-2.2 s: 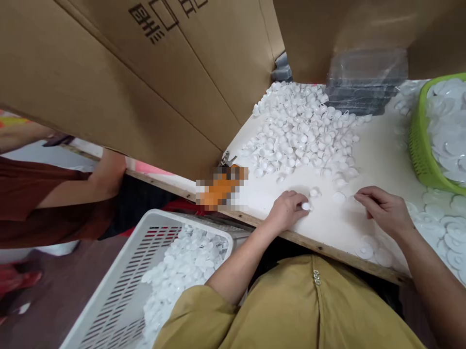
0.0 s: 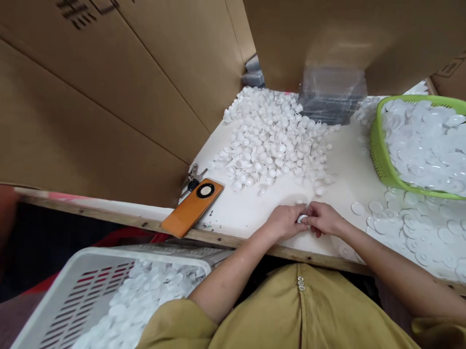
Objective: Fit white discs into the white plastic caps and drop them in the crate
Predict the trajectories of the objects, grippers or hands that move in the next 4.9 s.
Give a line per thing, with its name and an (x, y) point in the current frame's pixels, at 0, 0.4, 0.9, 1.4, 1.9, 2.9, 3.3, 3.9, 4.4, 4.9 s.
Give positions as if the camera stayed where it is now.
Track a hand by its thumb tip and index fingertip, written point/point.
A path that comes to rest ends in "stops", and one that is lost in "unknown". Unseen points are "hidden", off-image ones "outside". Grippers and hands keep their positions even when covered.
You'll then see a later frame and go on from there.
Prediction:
white plastic cap: (300, 201) (300, 201) (300, 201) hidden hidden (278, 225) hidden hidden hidden hidden
white plastic disc: hidden hidden hidden (303, 214) (302, 214) (280, 226) hidden hidden hidden hidden
white plastic disc: hidden hidden hidden hidden hidden hidden hidden (339, 203) (333, 205) (321, 216)
left hand: (308, 228)/(306, 219) (175, 278)/(175, 266) (271, 217)/(273, 209) (306, 218)/(303, 215) (305, 226)/(303, 214) (281, 229)/(280, 227) (134, 295)/(129, 293) (309, 189)/(305, 190) (298, 211)/(303, 207) (299, 221)/(303, 212)
right hand: (303, 222)/(309, 219) (319, 173)/(317, 177) (314, 177)/(316, 176) (302, 212)/(308, 211) (302, 213)/(308, 211) (327, 162)/(323, 164) (313, 168)/(311, 162) (339, 199)/(340, 200) (334, 207)/(333, 205) (321, 213)/(322, 213)

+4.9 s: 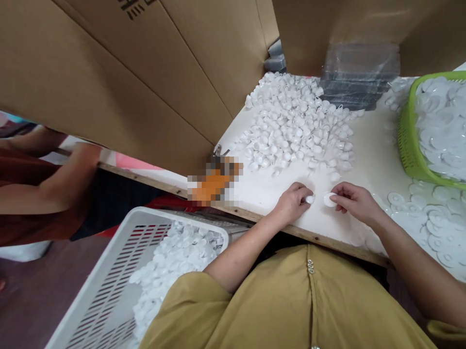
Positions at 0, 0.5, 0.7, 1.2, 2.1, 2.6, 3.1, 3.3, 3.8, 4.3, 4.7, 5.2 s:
white plastic disc: (330, 200) (308, 200) (309, 199) (309, 199) hidden hidden hidden hidden hidden hidden hidden hidden
white plastic cap: hidden hidden hidden hidden (309, 172) (313, 170) (331, 182) (321, 177) (309, 190) (301, 194) (293, 198) (283, 203)
white plastic disc: hidden hidden hidden hidden (353, 193) (352, 191) (353, 191) (353, 191) (336, 194) (309, 191) (308, 190) (284, 203)
left hand: (307, 204)/(313, 195) (308, 208)/(310, 202) (309, 210)/(310, 202) (309, 203)/(309, 197) (306, 199)/(308, 194) (309, 176)/(309, 173) (332, 189)/(332, 178) (321, 182)/(323, 177) (308, 199)/(311, 188) (308, 200)/(310, 190) (308, 195)/(306, 186) (286, 208)/(287, 200)
right hand: (330, 197)/(332, 197) (307, 199)/(314, 197) (306, 198)/(313, 196) (306, 198)/(310, 193) (354, 192)/(355, 188) (353, 190)/(353, 188) (353, 190)/(352, 188) (353, 190)/(352, 188) (334, 190)/(339, 192) (307, 190)/(313, 187) (307, 190)/(311, 186) (312, 185)/(313, 187)

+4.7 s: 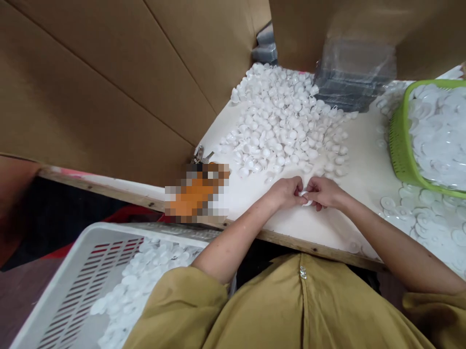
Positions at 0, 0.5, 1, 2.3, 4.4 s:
white plastic cap: (293, 210) (283, 217) hidden hidden hidden
white plastic disc: (306, 199) (282, 215) hidden hidden hidden
left hand: (306, 204)/(303, 194) (285, 220)/(284, 212) (166, 249)/(162, 243) (320, 215)/(317, 208) (155, 280)/(150, 290)
right hand: (304, 198)/(308, 194) (311, 195)/(311, 196) (341, 177)/(344, 170) (313, 208)/(321, 205) (371, 210)/(364, 197)

